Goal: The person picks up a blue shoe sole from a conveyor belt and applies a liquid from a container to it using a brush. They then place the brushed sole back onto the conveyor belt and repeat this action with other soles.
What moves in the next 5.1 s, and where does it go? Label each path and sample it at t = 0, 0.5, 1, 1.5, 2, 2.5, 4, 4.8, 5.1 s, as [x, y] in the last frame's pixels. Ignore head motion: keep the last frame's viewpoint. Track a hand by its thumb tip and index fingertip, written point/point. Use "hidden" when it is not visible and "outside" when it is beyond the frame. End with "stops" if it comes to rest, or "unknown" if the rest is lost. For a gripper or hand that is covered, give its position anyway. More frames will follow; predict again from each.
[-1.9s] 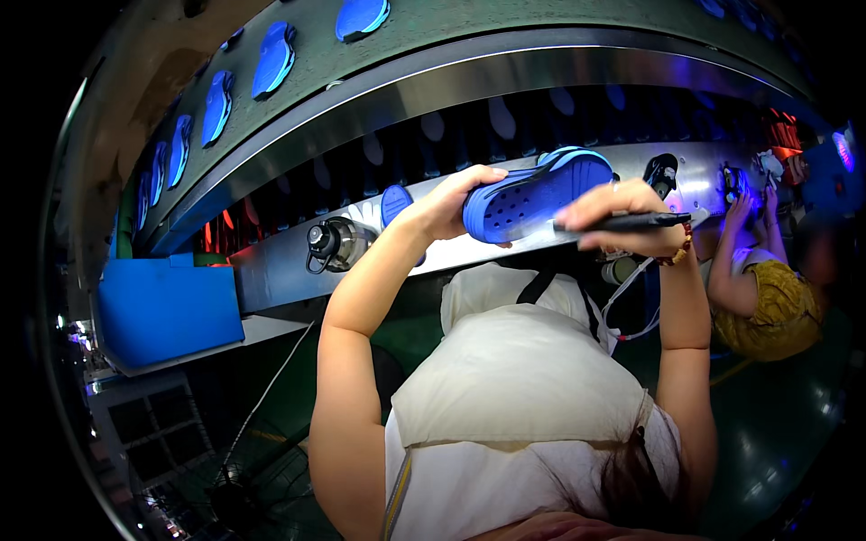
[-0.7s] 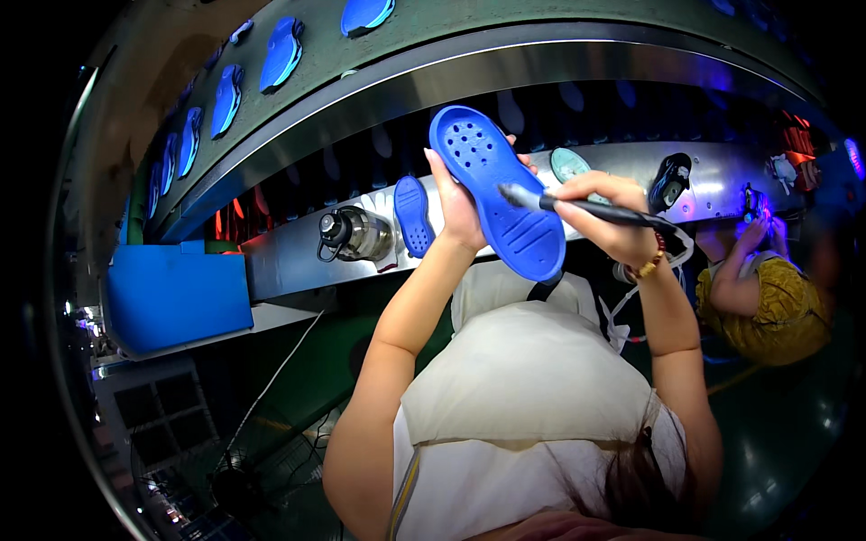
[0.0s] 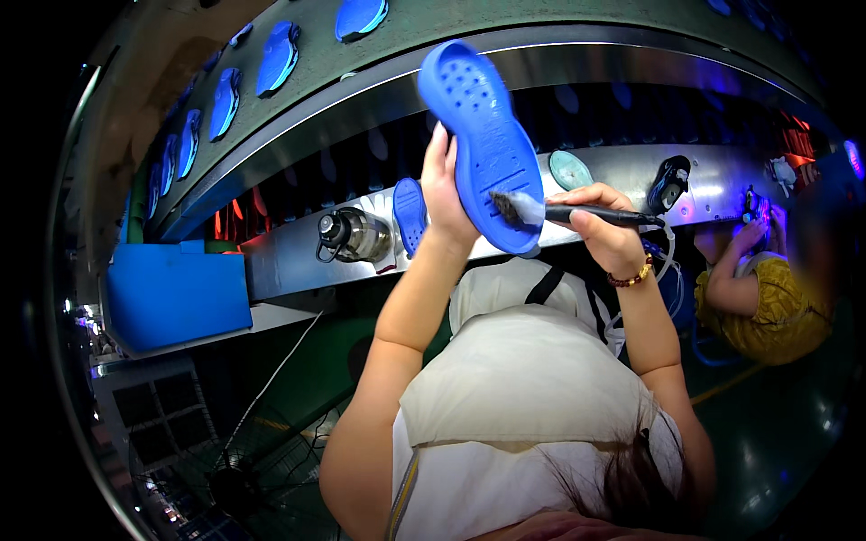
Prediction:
black-handled brush with tube: [579, 214] [564, 228] [577, 254] [604, 240] [609, 204] [591, 216] [628, 191] [656, 181] [647, 172]
blue shoe sole: [484, 146] [497, 129] [511, 131] [551, 210] [548, 197] [538, 179] outside stops
blue shoe sole: hidden hidden hidden hidden hidden hidden hidden [506, 48] [523, 114]
left hand: [428, 128]/[496, 115] [462, 130]/[500, 115] [471, 120]/[513, 120] [547, 180]/[557, 191] [519, 166]/[547, 182] [511, 158]/[538, 164] outside [472, 77]/[460, 71] [509, 155]/[537, 139]
right hand: [572, 221]/[564, 207] [555, 228]/[549, 211] [561, 257]/[555, 241] [594, 253]/[579, 244] [597, 209]/[588, 204] [584, 206]/[580, 204] [638, 181]/[622, 182] [657, 181]/[654, 169] [655, 177]/[651, 160]

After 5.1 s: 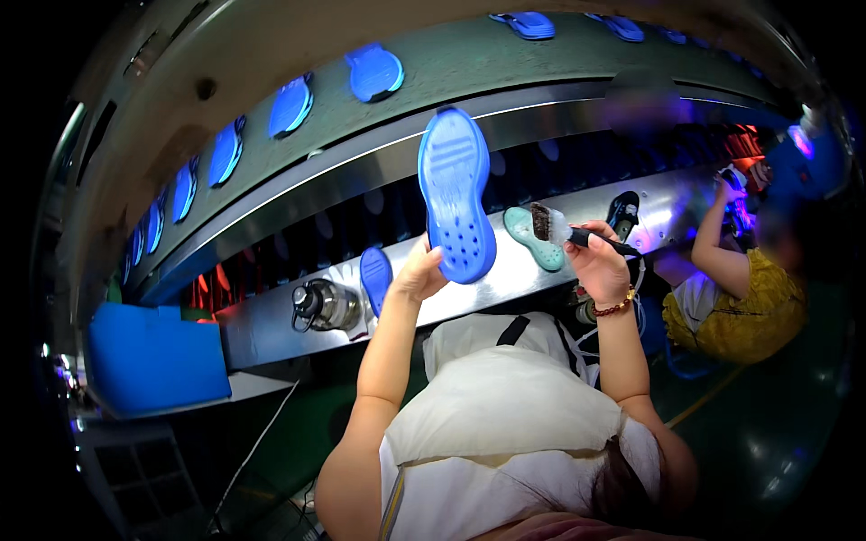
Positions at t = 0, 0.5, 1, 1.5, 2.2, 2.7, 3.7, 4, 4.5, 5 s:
black-handled brush with tube: [582, 237] [524, 222] [514, 297] [540, 244] [534, 268] [538, 246] [562, 248] [555, 243] [534, 231] [510, 257]
blue shoe sole: [456, 196] [477, 247] [446, 246] [480, 245] [441, 209] [447, 194] [496, 255] [484, 241] [470, 239] [460, 226]
left hand: [444, 242]/[471, 218] [421, 232]/[489, 220] [402, 232]/[459, 225] [424, 219]/[493, 213] [378, 210]/[456, 178] [387, 195]/[463, 168] [469, 227]/[485, 246] [425, 220]/[452, 233] [416, 213]/[484, 209] [406, 202]/[473, 188]
right hand: [590, 240]/[584, 225] [520, 219]/[512, 211] [499, 295]/[493, 288] [523, 250]/[517, 244] [524, 282]/[517, 266] [536, 251]/[526, 241] [552, 278]/[542, 260] [546, 268]/[538, 251] [516, 237]/[513, 229] [503, 262]/[501, 251]

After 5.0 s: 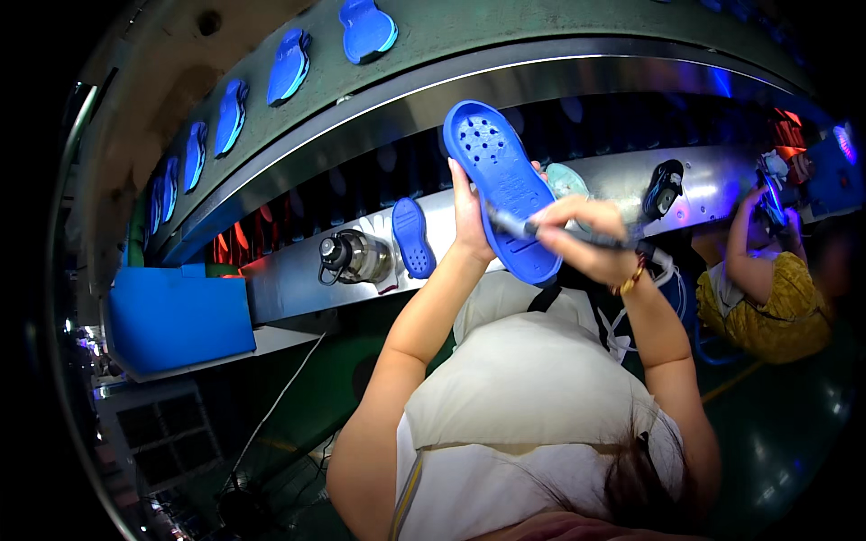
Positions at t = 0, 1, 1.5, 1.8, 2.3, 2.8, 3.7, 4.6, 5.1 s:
black-handled brush with tube: [558, 233] [574, 223] [588, 230] [600, 240] [607, 220] [560, 182] [654, 204] [654, 216] [680, 190]
blue shoe sole: [503, 189] [514, 134] [570, 179] [565, 212] [538, 201] [537, 197] [521, 80] outside outside
blue shoe sole: hidden hidden hidden hidden hidden hidden outside [558, 16] [568, 119]
left hand: [443, 161]/[518, 148] [468, 146]/[510, 129] [525, 156]/[554, 167] [551, 185]/[562, 203] [514, 179]/[530, 191] [523, 179]/[538, 184] [457, 74]/[509, 72] [563, 50]/[543, 37] [521, 159]/[560, 143]
right hand: [550, 238]/[548, 226] [568, 231]/[562, 216] [581, 252]/[571, 236] [594, 261]/[580, 248] [592, 236]/[586, 228] [543, 166]/[550, 184] [676, 193]/[665, 191] [673, 210]/[660, 208] [691, 196]/[684, 175]

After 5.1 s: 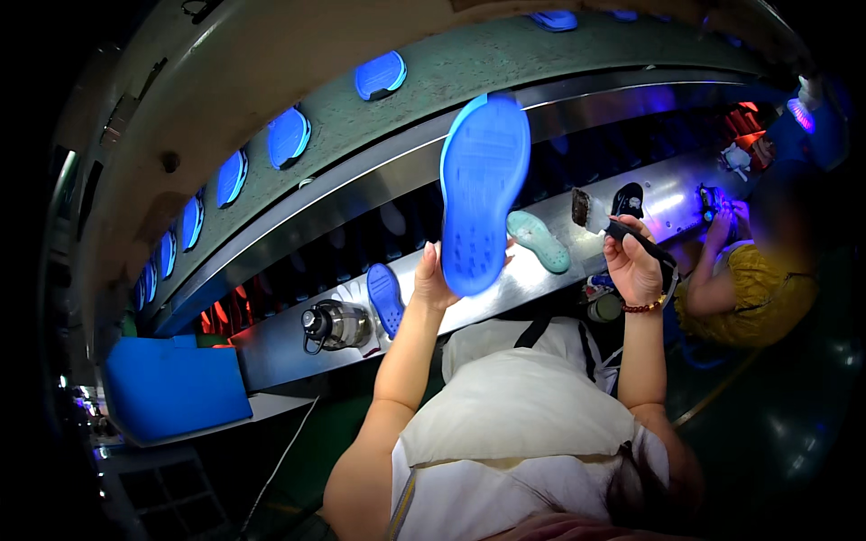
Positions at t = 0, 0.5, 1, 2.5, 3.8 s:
black-handled brush with tube: [620, 231] [554, 208] [544, 287] [568, 268] [587, 277]
blue shoe sole: [482, 192] [509, 259] [470, 257] [461, 207] [539, 257]
left hand: [443, 240]/[487, 210] [454, 234]/[524, 224] [419, 239]/[483, 228] [388, 197]/[470, 168] [524, 242]/[534, 252]
right hand: [633, 235]/[623, 214] [544, 209]/[537, 197] [525, 297]/[518, 289] [558, 275]/[546, 264] [579, 300]/[564, 287]

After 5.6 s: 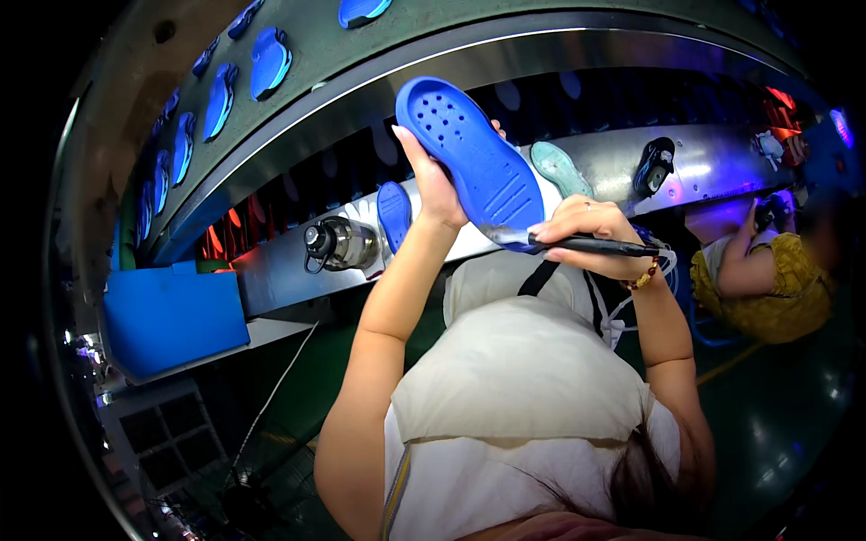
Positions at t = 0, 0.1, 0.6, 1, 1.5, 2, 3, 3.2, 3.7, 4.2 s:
black-handled brush with tube: [575, 242] [589, 223] [567, 206] [576, 211] [598, 230] [602, 203] [650, 200] [631, 205] [644, 230] [653, 194]
blue shoe sole: [471, 162] [473, 150] [496, 120] [514, 106] [564, 182] [546, 198] [540, 32] outside stops
blue shoe sole: hidden hidden hidden hidden hidden hidden hidden outside outside [561, 44]
left hand: [391, 131]/[480, 110] [388, 118]/[482, 100] [446, 135]/[501, 113] [462, 122]/[503, 105] [536, 150]/[556, 166] [533, 174]/[542, 188] [480, 24]/[525, 21] outside outside [528, 68]/[503, 53]
right hand: [558, 250]/[550, 234] [581, 235]/[572, 221] [562, 208]/[556, 195] [562, 220]/[554, 208] [580, 252]/[566, 237] [592, 224]/[582, 212] [673, 195]/[653, 192] [652, 199]/[636, 196] [662, 223]/[648, 221] [674, 199]/[658, 188]

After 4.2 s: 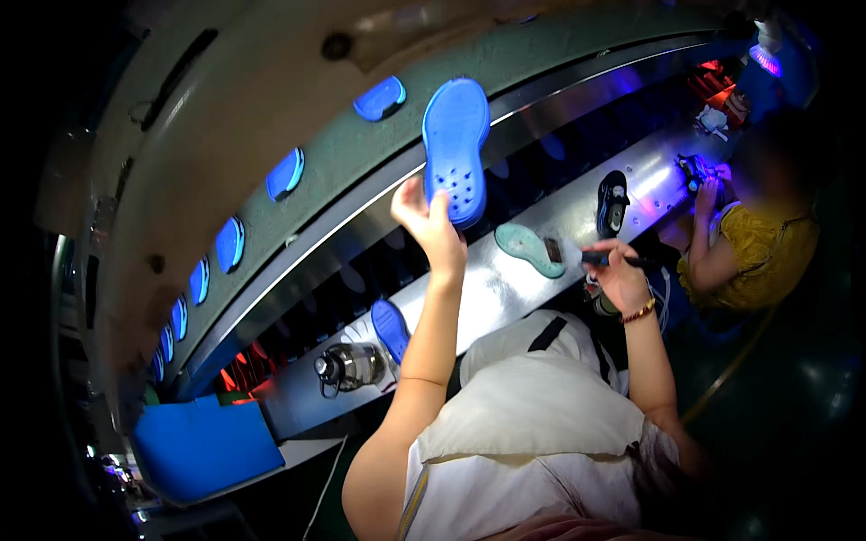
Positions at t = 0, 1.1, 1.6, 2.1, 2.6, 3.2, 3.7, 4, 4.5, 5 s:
black-handled brush with tube: [593, 257] [511, 297] [527, 276] [533, 274] [561, 277] [542, 283] [573, 280] [587, 264] [580, 290] [538, 278]
blue shoe sole: [456, 151] [469, 281] [482, 275] [455, 254] [442, 247] [486, 218] [525, 269] [515, 288] [493, 271] [486, 274]
left hand: [433, 190]/[409, 181] [419, 275]/[468, 253] [417, 267]/[480, 239] [388, 265]/[466, 220] [376, 255]/[442, 209] [445, 247]/[493, 230] [492, 270]/[515, 270] [483, 266]/[508, 278] [424, 262]/[469, 270] [428, 254]/[489, 235]
right hand: [615, 253]/[597, 248] [496, 303]/[492, 294] [514, 282]/[505, 275] [522, 293]/[512, 279] [548, 296]/[535, 285] [535, 289]/[523, 281] [565, 306]/[548, 293] [571, 298]/[556, 287] [573, 313]/[561, 296] [528, 285]/[520, 276]

